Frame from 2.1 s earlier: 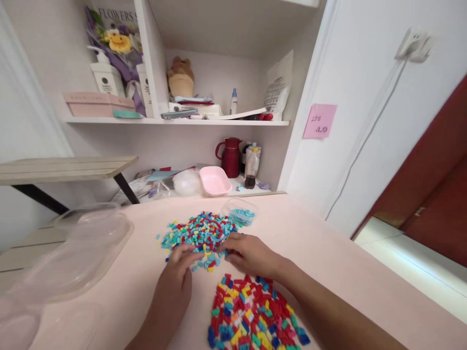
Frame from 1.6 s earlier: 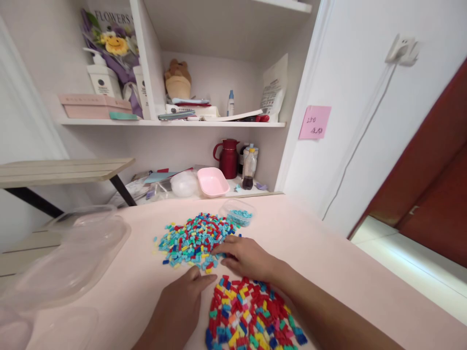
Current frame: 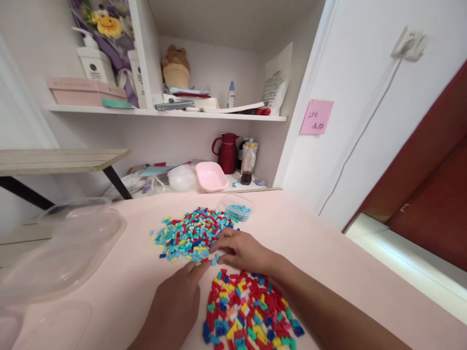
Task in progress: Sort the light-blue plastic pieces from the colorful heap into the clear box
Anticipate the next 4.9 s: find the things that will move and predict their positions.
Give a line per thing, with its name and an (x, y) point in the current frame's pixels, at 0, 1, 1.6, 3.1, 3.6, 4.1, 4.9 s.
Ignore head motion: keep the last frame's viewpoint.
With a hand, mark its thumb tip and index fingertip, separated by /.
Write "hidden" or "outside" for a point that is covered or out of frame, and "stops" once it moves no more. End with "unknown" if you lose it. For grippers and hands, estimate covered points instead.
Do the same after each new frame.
light-blue plastic piece: (215, 260) (254, 198) hidden hidden hidden hidden hidden
light-blue plastic piece: hidden (212, 262) (212, 262) (212, 262) (212, 262) (213, 259) (215, 248)
left hand: (191, 285)/(209, 264) (193, 282)/(209, 264) (193, 279)/(209, 263) (192, 280)/(209, 266) (193, 280)/(210, 264) (193, 282)/(212, 268) (157, 256)/(165, 248)
right hand: (221, 262)/(211, 254) (254, 201)/(253, 200) (228, 248)/(222, 250) (254, 204)/(251, 200) (232, 238)/(227, 240) (214, 266)/(207, 260) (221, 249)/(216, 247)

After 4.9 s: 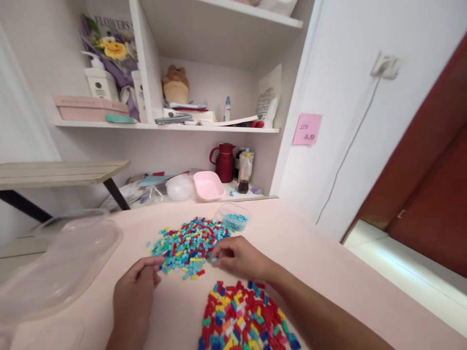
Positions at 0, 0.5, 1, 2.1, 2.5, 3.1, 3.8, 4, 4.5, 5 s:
light-blue plastic piece: hidden hidden hidden hidden hidden (213, 271) (217, 260) (238, 221) hidden hidden
left hand: (155, 267)/(162, 260) (162, 269)/(169, 261) (165, 273)/(177, 271) (188, 284)/(208, 270) (188, 279)/(204, 264) (191, 284)/(205, 272) (192, 284)/(204, 274) (193, 283)/(204, 277) (192, 282)/(204, 276) (186, 280)/(194, 264)
right hand: (219, 260)/(213, 258) (258, 209)/(252, 208) (216, 261)/(212, 265) (220, 269)/(209, 273) (222, 266)/(210, 275) (220, 268)/(209, 271) (222, 261)/(219, 258) (238, 224)/(236, 222) (243, 221)/(237, 218) (214, 272)/(197, 272)

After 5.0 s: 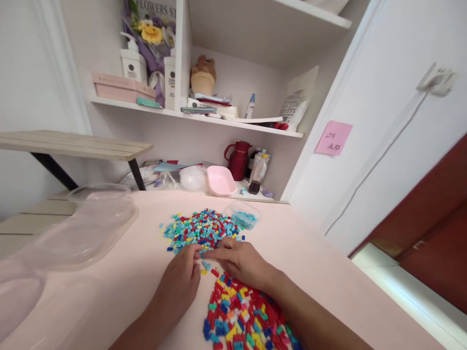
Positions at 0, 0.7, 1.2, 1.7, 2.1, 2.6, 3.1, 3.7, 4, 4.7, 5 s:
light-blue plastic piece: hidden hidden hidden (213, 260) (234, 225) hidden hidden hidden hidden hidden hidden
light-blue plastic piece: hidden hidden hidden hidden (220, 258) (220, 258) (220, 258) (220, 258) (251, 213) hidden hidden
left hand: (194, 263)/(202, 251) (194, 265)/(210, 259) (194, 268)/(213, 265) stops
right hand: (222, 262)/(206, 258) (224, 257)/(214, 255) (221, 262)/(211, 254) (219, 263)/(212, 259) (240, 231)/(235, 225) (270, 212)/(263, 208) (227, 258)/(215, 257) (225, 259)/(219, 260) (248, 219)/(246, 215) (242, 243)/(236, 243) (238, 250)/(233, 245)

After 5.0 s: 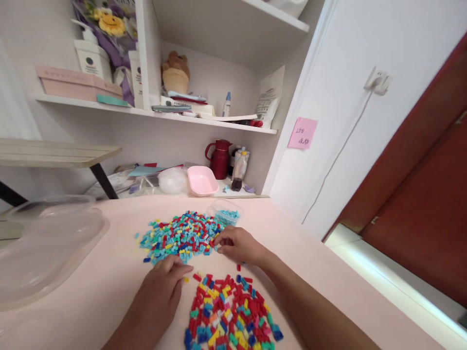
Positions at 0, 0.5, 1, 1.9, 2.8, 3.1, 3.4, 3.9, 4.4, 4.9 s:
left hand: (179, 278)/(194, 271) (179, 279)/(194, 272) (179, 280)/(195, 273) (180, 284)/(196, 275) (179, 287)/(196, 276) stops
right hand: (220, 250)/(215, 246) (220, 255)/(217, 249) (234, 217)/(231, 207) (225, 245)/(220, 240) (242, 213)/(236, 203) (240, 220)/(232, 219) (243, 232)/(235, 231) (237, 237)/(232, 234) (245, 213)/(237, 203) (230, 239)/(223, 234)

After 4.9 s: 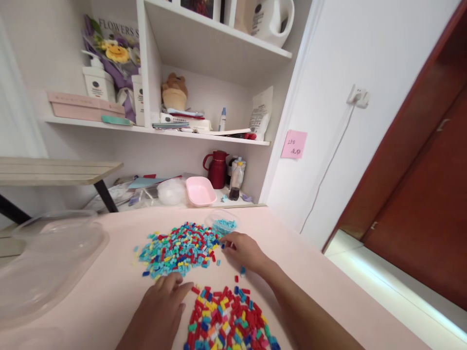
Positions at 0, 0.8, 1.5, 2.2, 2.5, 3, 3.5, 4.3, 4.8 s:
light-blue plastic piece: (218, 262) (218, 267) (236, 219) hidden hidden hidden hidden hidden hidden
left hand: (178, 301)/(194, 288) (177, 307)/(196, 291) (177, 316)/(198, 293) (170, 286)/(185, 281) (155, 287)/(169, 286) (128, 271)/(143, 268) (147, 279)/(160, 279) (168, 282)/(181, 288) (174, 286)/(188, 282)
right hand: (228, 250)/(221, 245) (220, 278)/(219, 265) (237, 223)/(236, 213) (212, 277)/(204, 279) (211, 281)/(202, 282) (209, 282)/(203, 289) (203, 279)/(200, 283) (198, 278)/(193, 275) (198, 280)/(193, 275)

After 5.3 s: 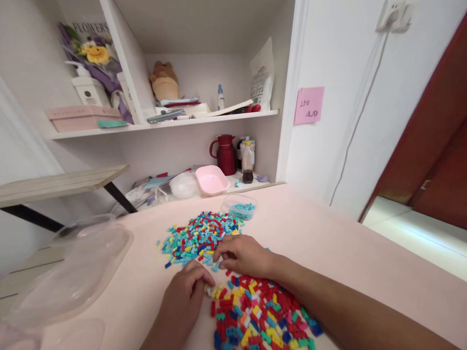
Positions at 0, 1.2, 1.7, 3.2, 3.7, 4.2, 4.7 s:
light-blue plastic piece: (216, 266) (240, 210) hidden hidden hidden hidden hidden
light-blue plastic piece: hidden (219, 270) (219, 270) (252, 205) hidden hidden hidden
left hand: (201, 280)/(212, 290) (199, 276)/(214, 275) (198, 274)/(214, 275) (198, 271)/(210, 273) (196, 272)/(209, 273) stops
right hand: (221, 268)/(215, 262) (240, 211)/(238, 210) (249, 205)/(242, 204) (253, 203)/(252, 202) (247, 227)/(242, 232) (248, 238)/(241, 242) (243, 249)/(235, 253)

